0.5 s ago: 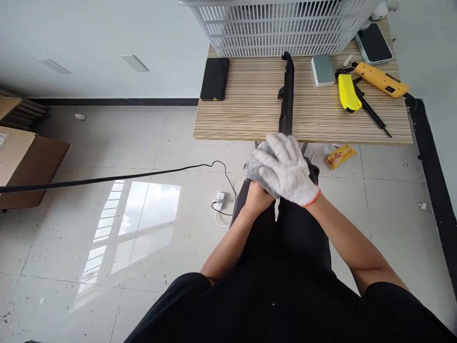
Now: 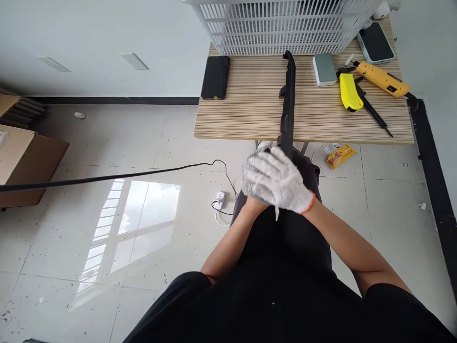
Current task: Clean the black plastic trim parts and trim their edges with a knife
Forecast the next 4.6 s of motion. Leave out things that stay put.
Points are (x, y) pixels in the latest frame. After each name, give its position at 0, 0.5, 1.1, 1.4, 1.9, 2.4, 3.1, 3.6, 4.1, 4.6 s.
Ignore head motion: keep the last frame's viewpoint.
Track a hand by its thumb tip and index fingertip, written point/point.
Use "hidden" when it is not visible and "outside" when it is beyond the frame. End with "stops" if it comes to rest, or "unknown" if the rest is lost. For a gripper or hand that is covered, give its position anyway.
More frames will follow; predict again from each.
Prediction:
grey cleaning cloth: (257, 171) (260, 171) (265, 171) (270, 171) (276, 172) (273, 169) (274, 164) (273, 164) (270, 166) (265, 170)
left hand: (279, 188)/(277, 178) (272, 185)/(272, 181) (284, 186)/(280, 171) (289, 195)/(282, 179) (262, 180)/(265, 184) (267, 185)/(254, 170) (285, 186)/(273, 162) (268, 176)/(269, 168) (270, 188)/(263, 177) (269, 180)/(264, 169)

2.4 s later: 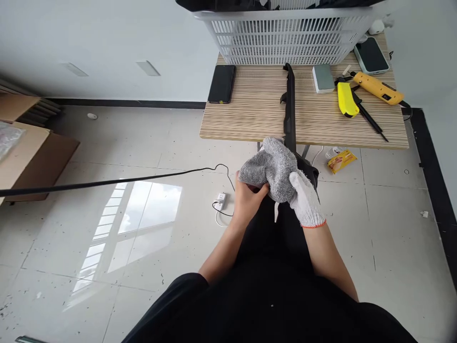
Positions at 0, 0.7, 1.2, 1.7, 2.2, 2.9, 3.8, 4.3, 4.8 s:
long black plastic trim strip: (290, 129) (286, 119) (286, 122) (284, 121) (282, 123) (271, 121) (288, 106) (299, 95) (290, 128)
grey cleaning cloth: (273, 169) (274, 163) (273, 164) (270, 166) (265, 169) (263, 176) (273, 155) (276, 126) (277, 93)
left hand: (267, 183)/(255, 169) (283, 184)/(273, 162) (267, 175)/(269, 167) (270, 186)/(263, 176) (269, 179)/(264, 168) (269, 190)/(266, 198) (288, 172)/(293, 154) (291, 138)/(296, 119) (292, 100)/(294, 81)
right hand: (290, 172)/(284, 167) (287, 170)/(278, 170) (288, 169)/(273, 168) (282, 173)/(273, 167) stops

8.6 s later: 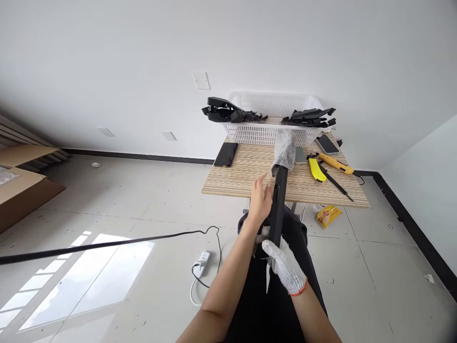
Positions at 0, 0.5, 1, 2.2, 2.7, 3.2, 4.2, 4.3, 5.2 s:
long black plastic trim strip: (281, 189) (269, 190) (291, 170) (283, 175) (284, 172) (285, 175) (289, 186) (289, 186) (282, 178)
grey cleaning cloth: (284, 151) (261, 156) (239, 160) (228, 171) (229, 169) (230, 173) (235, 181) (234, 183) (223, 173)
right hand: (263, 241)/(263, 231) (261, 246)/(261, 238) (367, 172)/(353, 177) (362, 186)/(342, 188) (362, 185)/(340, 190) (363, 189)/(346, 185) (364, 190)/(352, 191) (366, 189)/(352, 185) unknown

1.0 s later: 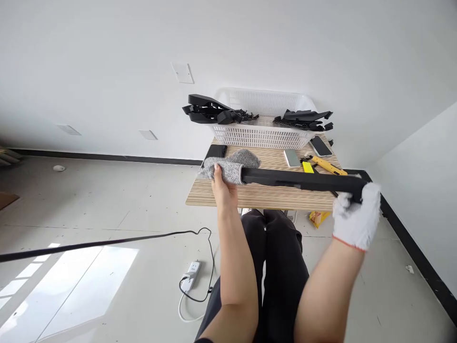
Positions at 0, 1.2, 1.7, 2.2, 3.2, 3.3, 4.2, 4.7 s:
long black plastic trim strip: (287, 179) (279, 183) (279, 180) (280, 184) (285, 196) (285, 196) (276, 185) (275, 180)
grey cleaning cloth: (228, 168) (216, 179) (217, 177) (218, 182) (224, 192) (224, 194) (211, 183) (211, 183)
left hand: (215, 164)/(219, 161) (200, 171)/(203, 171) (210, 168)/(205, 167) (206, 167)/(211, 167) (207, 172)/(215, 174) (208, 174)/(214, 176) (197, 171)/(197, 169) (201, 170)/(199, 170)
right hand: (368, 183)/(353, 187) (359, 193)/(339, 196) (358, 192)/(337, 198) (360, 196)/(343, 193) (361, 198)/(349, 199) (362, 197)/(349, 192) unknown

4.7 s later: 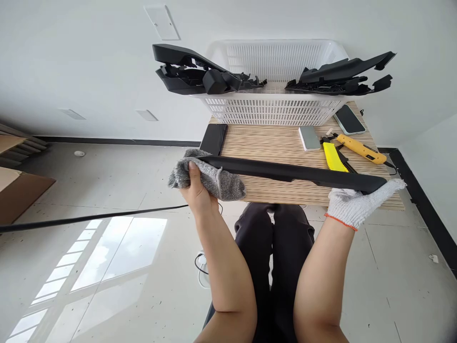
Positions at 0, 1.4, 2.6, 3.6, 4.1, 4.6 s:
long black plastic trim strip: (287, 171) (281, 172) (280, 175) (273, 177) stops
grey cleaning cloth: (206, 175) (198, 180) (198, 170) (188, 178) (187, 178) (191, 176)
left hand: (189, 161)/(189, 160) (177, 164)/(173, 162) (180, 165)/(187, 152) (165, 172)/(185, 156) (163, 172)/(182, 155) (172, 170)/(184, 159)
right hand: (401, 181)/(383, 176) (395, 173)/(368, 183) (396, 179)/(370, 177) (392, 174)/(368, 178) stops

